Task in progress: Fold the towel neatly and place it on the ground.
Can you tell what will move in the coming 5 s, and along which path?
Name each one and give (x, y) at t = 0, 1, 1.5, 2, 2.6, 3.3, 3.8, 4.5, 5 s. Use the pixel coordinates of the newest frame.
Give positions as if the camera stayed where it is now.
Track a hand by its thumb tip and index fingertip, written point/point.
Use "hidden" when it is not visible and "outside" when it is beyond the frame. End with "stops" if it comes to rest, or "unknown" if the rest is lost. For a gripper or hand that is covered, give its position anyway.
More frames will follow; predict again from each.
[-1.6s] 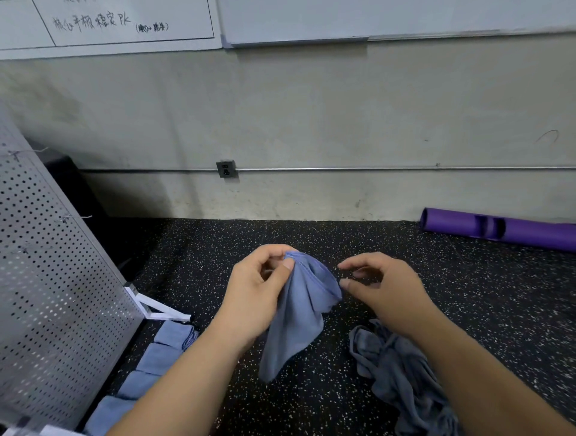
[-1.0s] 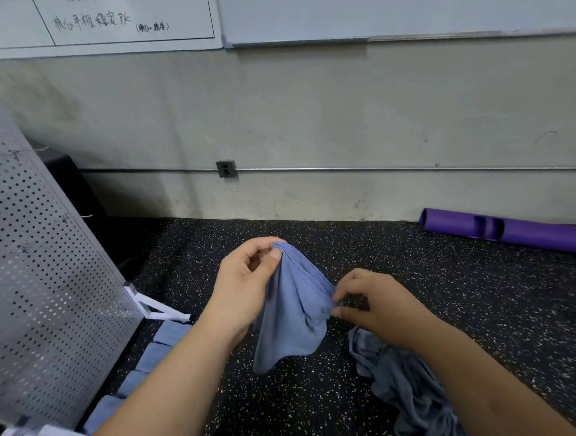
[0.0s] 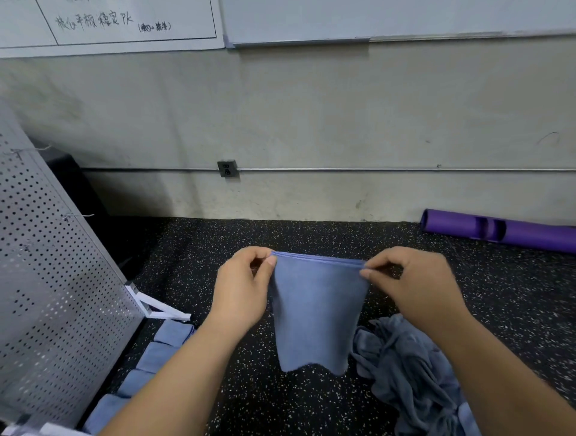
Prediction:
blue towel: (316, 310) (315, 306) (327, 300) (329, 294) (323, 349) (304, 332) (278, 288) (265, 279) (254, 287)
left hand: (271, 257)/(274, 257) (273, 256)/(275, 255) (280, 256)/(284, 253) (296, 259)/(296, 254) (305, 266)/(311, 265) (301, 259)/(299, 259) (249, 229)/(244, 226) (240, 226)/(236, 222) (208, 221)/(206, 222)
right hand: (360, 275)/(363, 272) (359, 286)/(367, 280) (373, 265)/(381, 257) (381, 253)/(383, 245) (317, 288)/(322, 272) (326, 306)/(328, 292) (331, 318)/(333, 313) (315, 308)/(314, 310) (320, 317)/(325, 311)

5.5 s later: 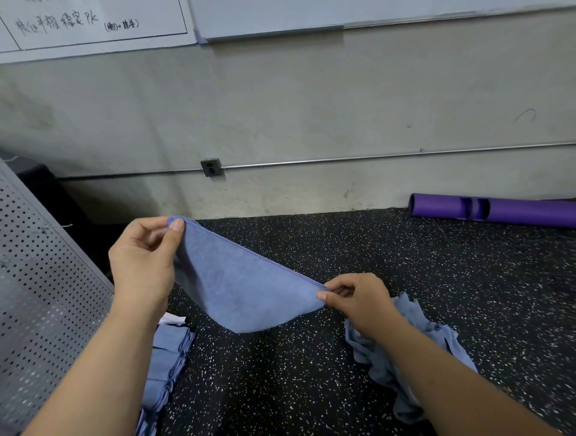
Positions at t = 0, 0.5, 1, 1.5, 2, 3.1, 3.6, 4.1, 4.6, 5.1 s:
blue towel: (241, 283) (248, 284) (272, 273) (274, 262) (276, 257) (272, 264) (269, 268) (275, 275) (301, 270) (326, 306)
left hand: (178, 222)/(176, 223) (205, 215)/(201, 216) (222, 197)/(218, 191) (193, 207)/(190, 206) (186, 217)/(186, 216) (189, 216)/(185, 216) (189, 219)/(185, 217) (208, 228)/(208, 220) (217, 245)/(212, 242) (306, 280)/(303, 242)
right hand: (319, 297)/(322, 295) (320, 299)/(314, 301) (324, 283)/(318, 293) (347, 261)/(347, 256) (358, 245)/(361, 237) (353, 264)/(348, 254) (355, 271)/(352, 269) (360, 268)/(351, 264) (385, 229)/(380, 218) (330, 257)/(330, 245)

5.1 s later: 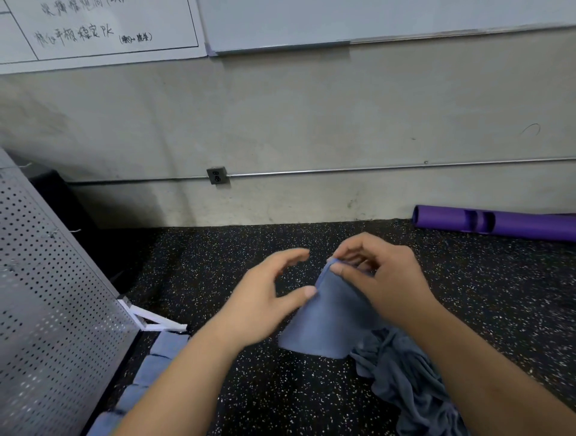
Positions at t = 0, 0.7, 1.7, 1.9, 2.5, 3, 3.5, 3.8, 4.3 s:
blue towel: (331, 319) (307, 305) (314, 301) (317, 302) (315, 303) (321, 299) (316, 292) (316, 303) (322, 342)
left hand: (311, 291)/(308, 253) (297, 264)/(297, 252) (280, 260)/(282, 250) (281, 263)/(283, 254) (276, 260)/(280, 253) (274, 256)/(281, 252) (268, 249)/(274, 247) (280, 256)/(283, 250) (322, 288)/(314, 278)
right hand: (335, 269)/(336, 258) (360, 287)/(360, 267) (361, 279)/(374, 271) (364, 280)/(378, 273) (371, 278)/(377, 274) (372, 256)/(367, 250) (365, 263)/(366, 256) (369, 260)/(368, 257) (325, 300)/(320, 287)

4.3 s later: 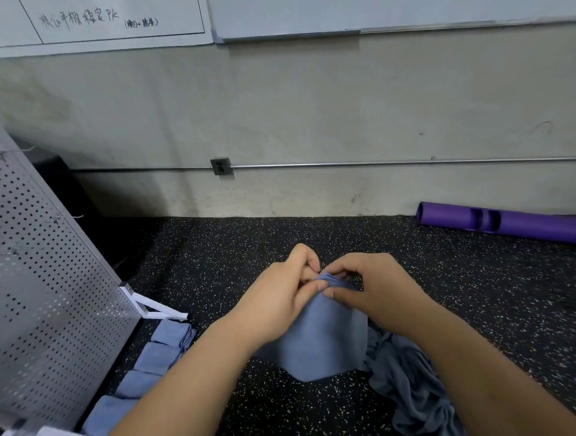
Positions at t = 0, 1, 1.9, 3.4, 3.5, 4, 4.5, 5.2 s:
blue towel: (322, 334) (364, 283) (344, 274) (336, 280) (336, 280) (338, 273) stops
left hand: (324, 281)/(316, 270) (278, 296)/(276, 297) (250, 245)/(250, 239) (260, 271)/(263, 248) (259, 270)/(263, 251) (259, 271)/(263, 250) (248, 243)/(258, 258) (251, 244)/(263, 248)
right hand: (327, 292)/(321, 279) (410, 225)/(414, 222) (424, 234)/(413, 236) (407, 268)/(398, 247) (407, 266)/(398, 250) (407, 270)/(401, 243) (410, 247)/(404, 256) (409, 247)/(400, 233)

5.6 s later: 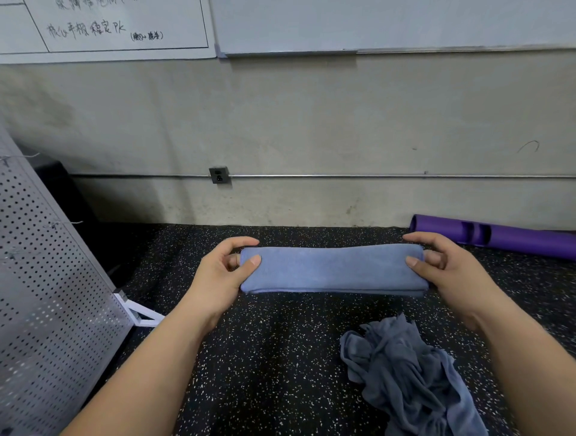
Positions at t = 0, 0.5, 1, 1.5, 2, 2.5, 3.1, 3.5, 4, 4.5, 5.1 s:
blue towel: (333, 270) (331, 279) (350, 306) (334, 300) (323, 303) (345, 294) (327, 304) (322, 306) (326, 308) (337, 290) (323, 271)
left hand: (259, 258)/(258, 243) (263, 284)/(265, 267) (340, 300)/(337, 261) (330, 274)/(327, 252) (323, 260)/(321, 252) (336, 289)/(328, 264) (314, 265)/(299, 226) (316, 285)/(316, 253) (320, 292)/(317, 269) (331, 301)/(322, 269) (322, 278)/(307, 253)
right hand: (409, 262)/(405, 239) (399, 258)/(401, 231) (348, 274)/(338, 245) (348, 256)/(358, 240) (345, 248)/(351, 245) (358, 241)/(364, 229) (337, 276)/(333, 242) (335, 290)/(332, 257) (340, 292)/(330, 265) (357, 257)/(343, 256) (330, 274)/(336, 240)

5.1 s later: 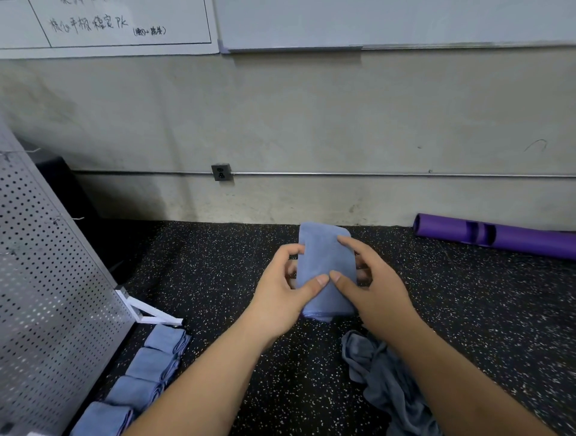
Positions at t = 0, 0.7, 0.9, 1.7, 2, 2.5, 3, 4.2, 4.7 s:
blue towel: (327, 270) (337, 289) (329, 286) (302, 285) (255, 307) (134, 360) (141, 377) (121, 387) (121, 387)
left hand: (325, 277)/(310, 252) (327, 274)/(321, 257) (318, 266)/(315, 255) (295, 273)/(276, 240) (249, 314)/(244, 276) (137, 369)/(120, 334) (143, 380)/(115, 374) (123, 408)/(94, 401) (189, 330)/(165, 311)
right hand: (334, 273)/(340, 238) (347, 261)/(353, 239) (338, 275)/(345, 239) (304, 282)/(319, 234) (265, 296)/(263, 252) (137, 365)/(119, 346) (151, 376)/(134, 365) (137, 365)/(123, 358) (234, 297)/(217, 283)

